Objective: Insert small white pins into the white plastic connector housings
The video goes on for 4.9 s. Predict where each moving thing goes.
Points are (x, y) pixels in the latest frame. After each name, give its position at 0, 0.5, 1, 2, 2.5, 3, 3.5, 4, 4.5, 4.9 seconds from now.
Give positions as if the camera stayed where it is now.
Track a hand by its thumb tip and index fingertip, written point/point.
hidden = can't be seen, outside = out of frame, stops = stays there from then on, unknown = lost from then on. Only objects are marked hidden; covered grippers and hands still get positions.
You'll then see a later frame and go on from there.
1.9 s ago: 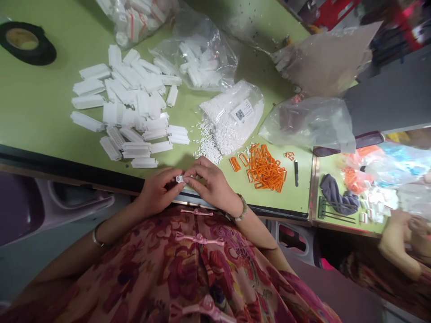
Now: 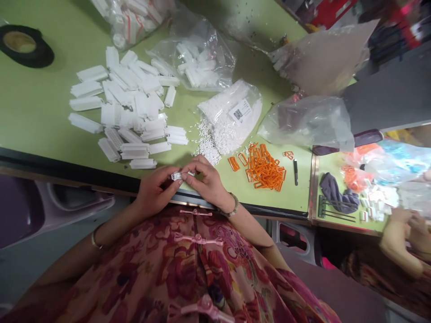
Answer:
white plastic connector housing: (176, 177) (183, 182) (184, 176) (185, 177) (181, 179) (186, 181) (184, 177) stops
right hand: (179, 174)/(180, 177) (194, 176)/(194, 171) (212, 167)/(210, 167) (212, 169)/(209, 173) (183, 177)/(183, 178) (199, 177)/(199, 175) (209, 168)/(209, 172) (190, 177)/(191, 179) (188, 176)/(187, 179) (185, 177)/(185, 173)

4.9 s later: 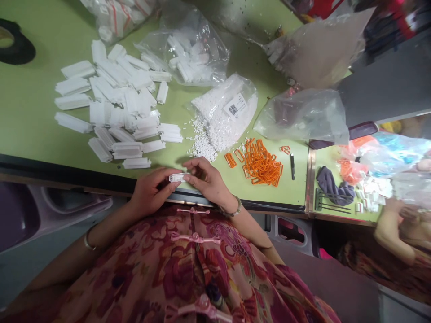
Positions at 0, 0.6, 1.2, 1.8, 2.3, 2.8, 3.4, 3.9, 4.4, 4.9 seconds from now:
white plastic connector housing: (178, 178) (181, 180) (172, 170) (177, 173) (177, 176) (179, 177) (179, 177) (175, 172) (177, 173) (177, 175)
left hand: (178, 181)/(181, 176) (178, 184)/(182, 178) (170, 175)/(171, 167) (174, 178)/(176, 172) (174, 179)/(178, 173) (177, 181)/(181, 175) (176, 181)/(179, 175) (173, 178)/(175, 171) (174, 178)/(176, 171) (175, 180)/(178, 173)
right hand: (181, 176)/(181, 171) (178, 181)/(178, 177) (210, 168)/(207, 169) (194, 173)/(194, 178) (185, 173)/(185, 178) (186, 175)/(187, 180) (182, 177)/(178, 174) (211, 169)/(211, 164) (202, 170)/(203, 174) (185, 174)/(186, 179)

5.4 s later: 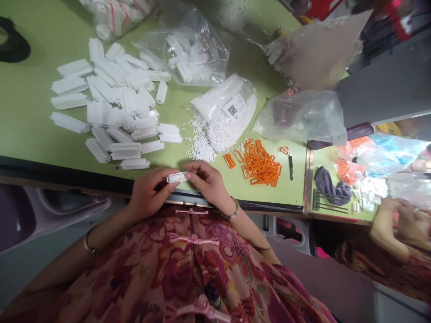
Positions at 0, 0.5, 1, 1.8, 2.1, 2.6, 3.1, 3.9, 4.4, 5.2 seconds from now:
right hand: (181, 174)/(183, 172) (182, 178)/(178, 175) (213, 167)/(211, 167) (200, 173)/(201, 176) (187, 174)/(187, 176) (186, 176)/(187, 179) (197, 178)/(196, 172) (192, 174)/(193, 178) (190, 176)/(191, 181) (189, 179)/(185, 176)

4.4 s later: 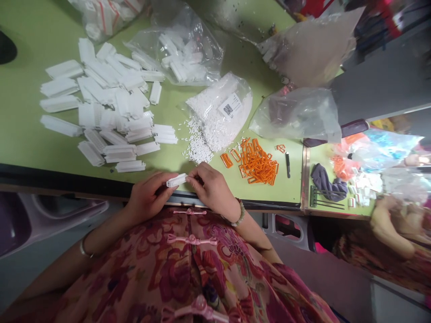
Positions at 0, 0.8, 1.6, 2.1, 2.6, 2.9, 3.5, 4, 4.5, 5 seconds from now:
left hand: (172, 184)/(177, 178) (173, 184)/(178, 178) (177, 185)/(181, 178) (179, 178)/(176, 171) (179, 179)/(177, 171) (178, 180)/(178, 173) (177, 182)/(179, 175) stops
right hand: (186, 177)/(188, 182) (185, 180)/(181, 177) (185, 182)/(184, 180) (217, 163)/(214, 161) (208, 163)/(207, 166) (194, 177)/(192, 178) (190, 177)/(190, 180) (190, 181)/(191, 184) (188, 183)/(189, 175) (191, 183)/(187, 177)

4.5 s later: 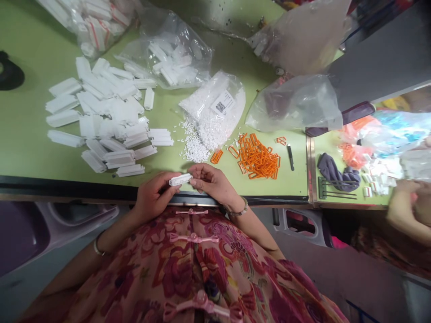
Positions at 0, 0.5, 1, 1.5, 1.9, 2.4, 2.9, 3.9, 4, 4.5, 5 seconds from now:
white plastic connector housing: (181, 179) (180, 181) (173, 174) (177, 177) (178, 179) (179, 179) (155, 141) hidden hidden hidden hidden
clear plastic bag of white housings: (173, 57) (173, 57) (173, 57) (173, 57) (173, 57) (173, 57) (173, 57) (181, 31) (185, 28) (175, 54) (175, 54)
left hand: (176, 185)/(179, 177) (175, 186)/(179, 179) (172, 180)/(173, 172) (174, 182)/(177, 175) (173, 184)/(178, 176) (172, 183)/(178, 176) (154, 148)/(157, 138) (165, 17)/(157, 25) (167, 11)/(156, 20) (155, 84)/(140, 71) (147, 112)/(152, 100)
right hand: (186, 183)/(188, 175) (189, 183)/(186, 178) (194, 165)/(193, 169) (186, 177)/(187, 182) (187, 177)/(189, 177) (182, 185)/(179, 177) (196, 181)/(192, 168) (200, 190)/(195, 190) stops

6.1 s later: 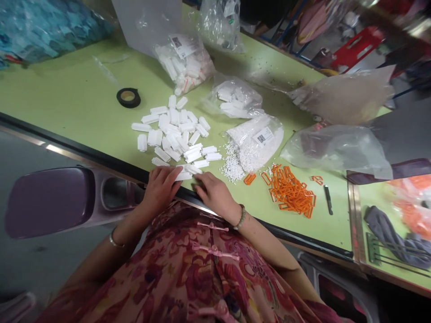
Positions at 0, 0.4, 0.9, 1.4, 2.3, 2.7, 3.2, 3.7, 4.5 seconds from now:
white plastic connector housing: (183, 175) (191, 182) (210, 196) (219, 187) (218, 188) (217, 188) (215, 183) (216, 187) (216, 189)
left hand: (179, 179)/(183, 170) (194, 188)/(193, 175) (207, 198)/(207, 192) (219, 191)/(216, 185) (217, 192)/(214, 188) (219, 193)/(214, 188) (214, 186)/(212, 183) (217, 191)/(213, 188) (216, 192)/(213, 190)
right hand: (196, 186)/(192, 180) (196, 192)/(194, 179) (228, 202)/(227, 192) (233, 183)/(232, 185) (234, 189)/(233, 192) (226, 189)/(224, 192) (229, 196)/(226, 196) (227, 188)/(225, 192) (222, 190)/(220, 188)

